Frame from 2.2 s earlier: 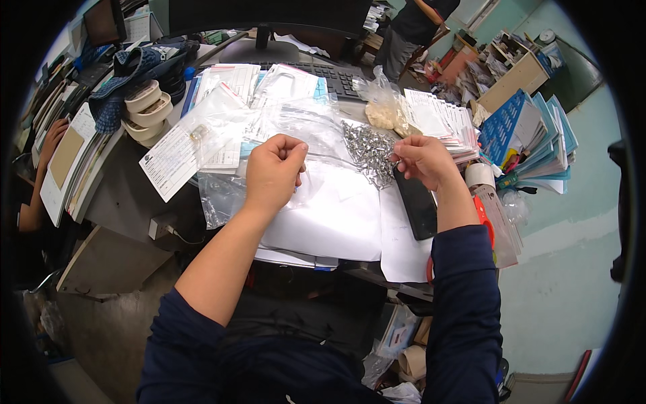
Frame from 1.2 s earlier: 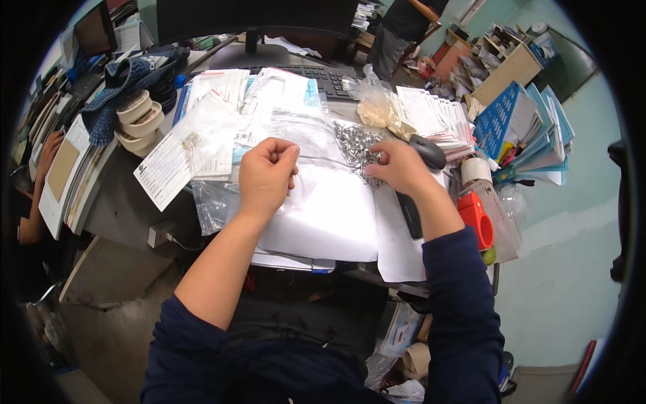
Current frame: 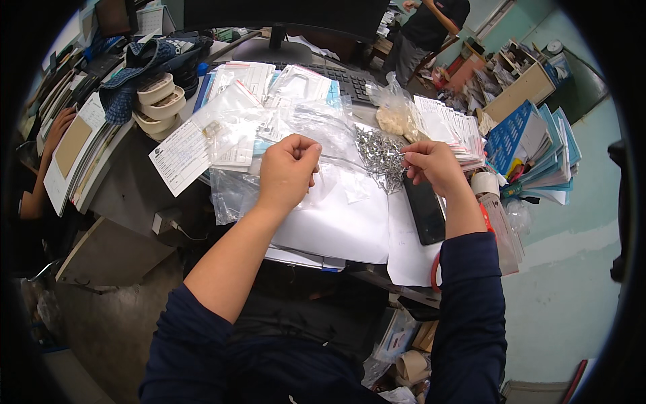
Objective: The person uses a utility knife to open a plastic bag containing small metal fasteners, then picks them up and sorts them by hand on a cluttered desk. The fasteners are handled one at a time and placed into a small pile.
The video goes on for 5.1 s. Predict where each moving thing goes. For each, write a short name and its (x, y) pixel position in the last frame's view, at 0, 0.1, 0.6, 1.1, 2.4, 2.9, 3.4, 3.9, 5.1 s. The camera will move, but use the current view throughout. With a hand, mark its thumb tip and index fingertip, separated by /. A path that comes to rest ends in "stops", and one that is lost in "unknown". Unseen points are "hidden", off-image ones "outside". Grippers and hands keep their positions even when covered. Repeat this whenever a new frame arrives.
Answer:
small metal fastener: (404, 153) (401, 150) (400, 140) hidden hidden hidden hidden hidden hidden
right hand: (406, 154)/(401, 153) (404, 153)/(399, 153) (402, 144)/(396, 142) (384, 158)/(384, 151) (391, 136)/(387, 135) (378, 163)/(380, 161) (399, 151)/(401, 152) (403, 154)/(402, 152) (389, 156)/(390, 159)

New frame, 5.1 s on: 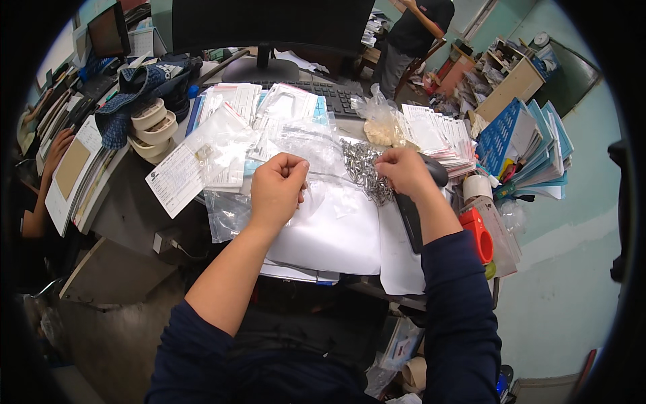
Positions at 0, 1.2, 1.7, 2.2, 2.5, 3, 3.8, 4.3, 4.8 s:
small metal fastener: hidden hidden hidden hidden hidden hidden (382, 176) (392, 157) (381, 162)
right hand: (378, 167)/(379, 169) (387, 159)/(387, 162) (353, 147)/(350, 148) (356, 180)/(356, 177) (364, 187)/(364, 182) (323, 162)/(323, 166) (384, 178)/(387, 180) (390, 160)/(393, 171) (383, 165)/(386, 171)

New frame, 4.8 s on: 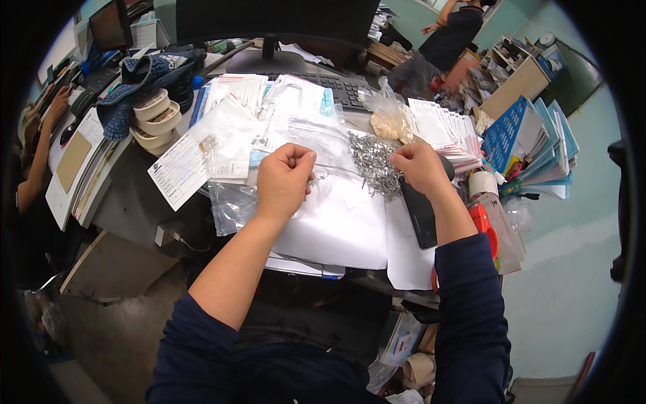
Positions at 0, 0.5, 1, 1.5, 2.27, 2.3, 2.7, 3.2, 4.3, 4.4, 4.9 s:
small metal fastener: hidden hidden (387, 164) (336, 153) hidden hidden hidden hidden hidden hidden hidden
right hand: (392, 160)/(394, 165) (384, 175)/(385, 173) (391, 165)/(388, 169) (346, 156)/(343, 159) (383, 178)/(385, 177) (381, 178)/(384, 177) (389, 169)/(390, 172) (392, 157)/(392, 159) (390, 161)/(393, 157) (386, 178)/(389, 169) (387, 162)/(388, 164)

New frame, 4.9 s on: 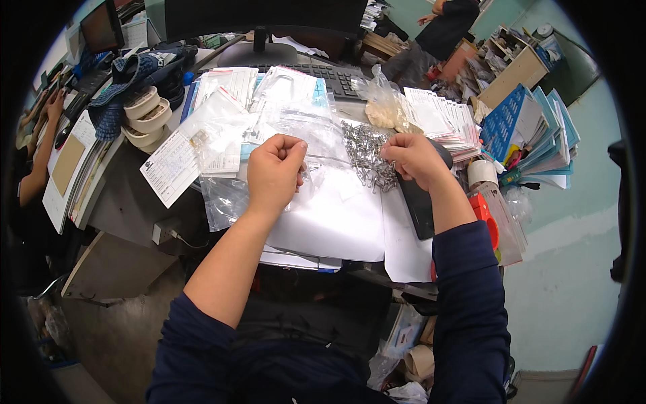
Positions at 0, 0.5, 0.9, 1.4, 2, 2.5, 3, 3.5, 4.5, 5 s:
small metal fastener: (382, 153) (389, 147) (394, 141) (387, 141) hidden hidden hidden hidden hidden hidden
small metal fastener: hidden hidden hidden hidden hidden (376, 158) (388, 153) (357, 142) hidden hidden
right hand: (384, 152)/(384, 153) (392, 150)/(390, 146) (398, 146)/(393, 137) (389, 146)/(385, 136) (386, 156)/(387, 151) (380, 157)/(381, 157) (390, 154)/(394, 157) (360, 141)/(360, 149) (381, 150)/(384, 156) (380, 148)/(384, 154)

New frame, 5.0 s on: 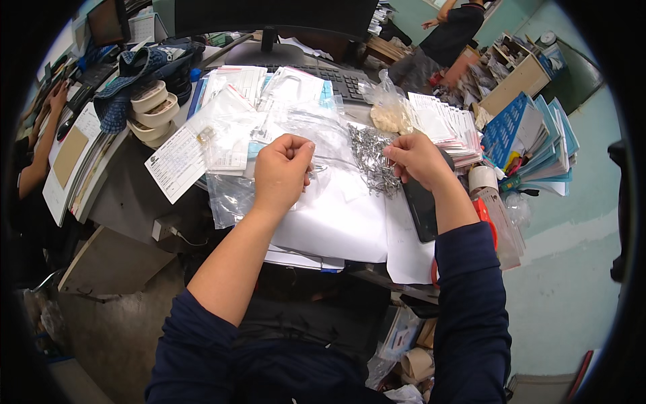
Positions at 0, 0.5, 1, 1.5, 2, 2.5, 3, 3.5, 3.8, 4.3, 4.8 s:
small metal fastener: (385, 150) (348, 128) hidden hidden hidden hidden hidden hidden hidden hidden hidden
small metal fastener: hidden hidden hidden (388, 156) (351, 121) hidden hidden hidden hidden hidden hidden
small metal fastener: hidden hidden hidden hidden hidden (368, 175) (388, 156) (388, 155) (389, 158) (330, 128) hidden
right hand: (383, 151)/(387, 157) (351, 129)/(353, 135) (378, 175)/(377, 164) (392, 162)/(387, 157) (357, 129)/(353, 125) (372, 180)/(375, 168) (391, 165)/(386, 158) (392, 157)/(387, 157) (393, 161)/(388, 162) (333, 131)/(332, 135) (368, 166)/(369, 152)

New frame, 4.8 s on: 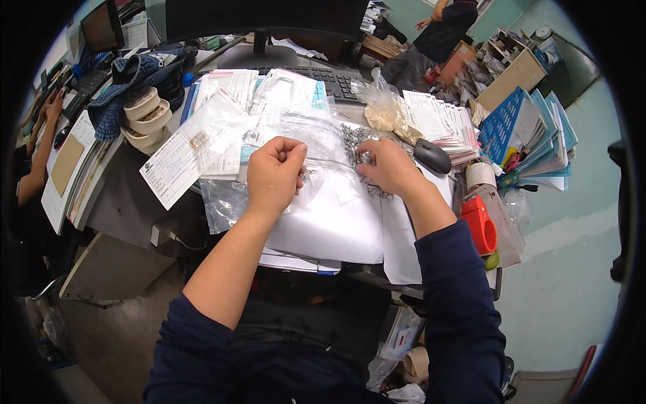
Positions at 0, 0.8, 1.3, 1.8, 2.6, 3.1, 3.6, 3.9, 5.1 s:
right hand: (364, 167)/(365, 153) (327, 138)/(327, 141) (368, 165)/(371, 154) (390, 152)/(390, 154) (366, 162)/(369, 147) (378, 156)/(381, 160) (391, 152)/(392, 153) (392, 156)/(391, 155) (386, 155)/(386, 159)

